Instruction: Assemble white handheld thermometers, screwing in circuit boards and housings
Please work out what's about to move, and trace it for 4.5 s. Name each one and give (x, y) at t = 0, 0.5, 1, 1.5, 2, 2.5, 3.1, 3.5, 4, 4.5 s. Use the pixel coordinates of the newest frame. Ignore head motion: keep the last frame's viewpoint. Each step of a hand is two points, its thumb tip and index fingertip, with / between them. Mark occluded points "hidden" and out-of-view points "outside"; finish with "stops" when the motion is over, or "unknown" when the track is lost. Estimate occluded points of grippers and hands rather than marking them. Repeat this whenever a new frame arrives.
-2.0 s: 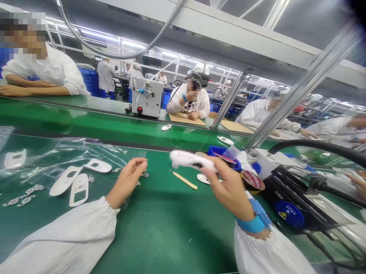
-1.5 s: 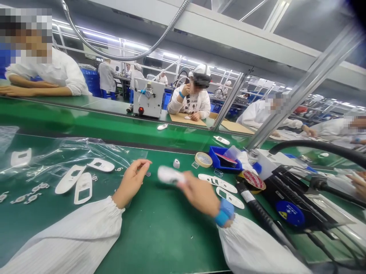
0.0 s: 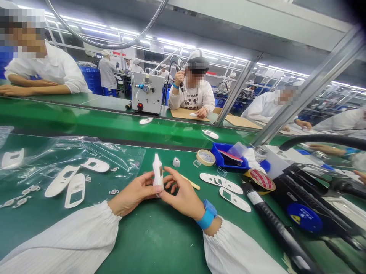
white thermometer front housing: (158, 175) (157, 177) (157, 178) (157, 179) stops
left hand: (164, 187)/(165, 170) (159, 187)/(168, 173) (160, 190)/(168, 175) (161, 192)/(167, 175) (163, 196)/(170, 180) (163, 196)/(169, 179) (163, 195)/(169, 178) (162, 193)/(169, 175) stops
right hand: (160, 193)/(163, 168) (157, 198)/(164, 167) (157, 198)/(163, 167) (163, 184)/(160, 180) (165, 184)/(164, 187) (167, 183)/(166, 187) (166, 183)/(166, 188) (166, 183)/(168, 187) (169, 182)/(171, 186) (171, 179)/(171, 183)

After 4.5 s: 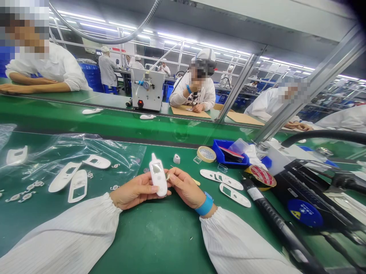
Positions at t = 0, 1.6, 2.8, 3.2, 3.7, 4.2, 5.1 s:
white thermometer back cover: hidden hidden (160, 174) (159, 174) (158, 173) (157, 175) (85, 176)
left hand: (161, 188)/(168, 171) (167, 187)/(164, 173) (161, 188)/(161, 172) (158, 184)/(161, 171) (155, 180)/(159, 169) (154, 182)/(157, 170) (94, 172)/(95, 164)
right hand: (171, 174)/(171, 179) (304, 256)/(302, 263) (168, 162)/(162, 163) (170, 162)/(165, 164) stops

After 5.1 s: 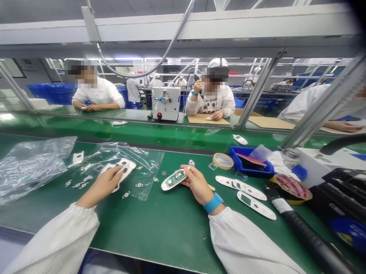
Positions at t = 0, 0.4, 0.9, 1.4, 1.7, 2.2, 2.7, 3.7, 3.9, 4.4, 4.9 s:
white thermometer front housing: (174, 181) (173, 183) (175, 181) (179, 181) (177, 179) (179, 182) (180, 186) (180, 187) (179, 186) (176, 180) (176, 184)
white thermometer back cover: (121, 172) (115, 183) stops
black electric screwdriver: (303, 232) (303, 232) (303, 232) (303, 232) (312, 240) (355, 233) (237, 180) (220, 178) (231, 180) (261, 182) (255, 247)
left hand: (126, 169)/(126, 164) (184, 176)/(186, 179) (179, 187)/(182, 178) (185, 186)/(182, 187) (179, 177)/(180, 179) (183, 179)/(183, 185) (180, 174)/(187, 193) (181, 176)/(187, 193) (181, 175)/(186, 189) (181, 177)/(183, 178) (184, 180)/(183, 183)
right hand: (184, 167)/(181, 167) (184, 167)/(181, 169) (260, 193)/(256, 186) (341, 255)/(333, 237) (345, 247)/(292, 231) outside (290, 200)/(236, 161) (259, 192)/(218, 166) (285, 201)/(232, 165) (259, 188)/(262, 166) (259, 252)/(246, 250)

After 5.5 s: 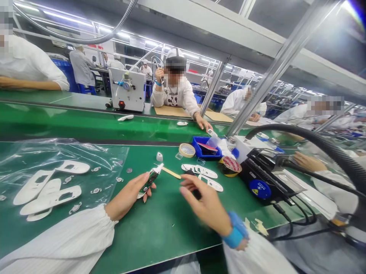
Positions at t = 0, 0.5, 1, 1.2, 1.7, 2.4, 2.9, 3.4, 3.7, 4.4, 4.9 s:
white thermometer front housing: (148, 183) (143, 170) (136, 172) (135, 173) (140, 175) (137, 173) (139, 174) (139, 177) (139, 178) (137, 178) (93, 164)
green circuit board with probe tip: (150, 180) (147, 165) (151, 170) (160, 177) (148, 177) (146, 175) (148, 175) (149, 175) (148, 176) (194, 161) (145, 169)
black electric screwdriver: (210, 209) (207, 199) stops
left hand: (149, 174)/(157, 176) (148, 173)/(147, 163) (140, 164)/(145, 163) (138, 164)/(145, 164) (140, 167)/(146, 163) (139, 165)/(143, 160) (141, 165)/(146, 161) (144, 168)/(151, 165) (145, 168)/(152, 165) (145, 169)/(148, 170) (100, 170)/(97, 169)
right hand: (185, 187)/(181, 175) (145, 166)/(146, 161) (153, 162)/(153, 165) (157, 161)/(154, 166) (140, 179)/(137, 177) (140, 177)/(136, 172) (141, 177)/(138, 175) (140, 180)/(143, 179) (141, 180)/(144, 182) (190, 163)/(189, 153) (135, 176)/(135, 170)

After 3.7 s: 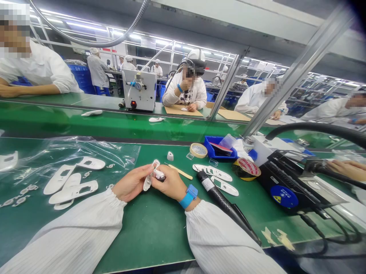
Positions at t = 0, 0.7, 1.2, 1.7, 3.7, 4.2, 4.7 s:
white thermometer front housing: (150, 176) (148, 177) (107, 161) (114, 160) (140, 179) stops
green circuit board with probe tip: (159, 175) (207, 162) (156, 168) (159, 171) (153, 178) (150, 180) (150, 182)
left hand: (156, 167)/(163, 164) (156, 168)/(159, 169) (114, 166)/(111, 165) (122, 167)/(117, 164) (144, 160)/(149, 173) (143, 160)/(150, 169) (145, 162)/(152, 170)
right hand: (153, 178)/(156, 180) (202, 164)/(201, 154) (146, 174)/(146, 168) (148, 175)/(148, 171) (146, 179)/(140, 175) (143, 183)/(139, 177) (145, 183)/(139, 179)

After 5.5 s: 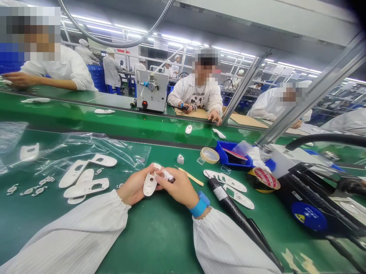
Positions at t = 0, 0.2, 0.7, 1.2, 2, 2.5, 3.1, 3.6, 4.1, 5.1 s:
white thermometer front housing: (152, 180) (150, 179) (150, 179) (152, 181) (158, 170) (161, 168) (160, 168) (157, 170) (154, 170) (149, 167)
green circuit board with probe tip: (168, 177) (175, 174) (168, 177) (160, 183) (173, 172) (175, 170) (175, 170) (173, 171) (172, 174) (164, 168)
left hand: (156, 165)/(164, 170) (154, 163)/(162, 170) (153, 161)/(160, 169) (155, 161)/(163, 170) (157, 164)/(164, 163) (160, 170)/(164, 165) (160, 169)/(164, 163) (162, 170)/(166, 166) (167, 178)/(164, 176) (163, 174)/(156, 173)
right hand: (157, 177)/(154, 176) (162, 171)/(160, 173) (157, 178)/(155, 176) (155, 185)/(149, 180) (162, 172)/(163, 175) (165, 170)/(165, 173) (164, 171)/(164, 173) (161, 171)/(160, 173) (176, 160)/(171, 159) (172, 163)/(172, 165)

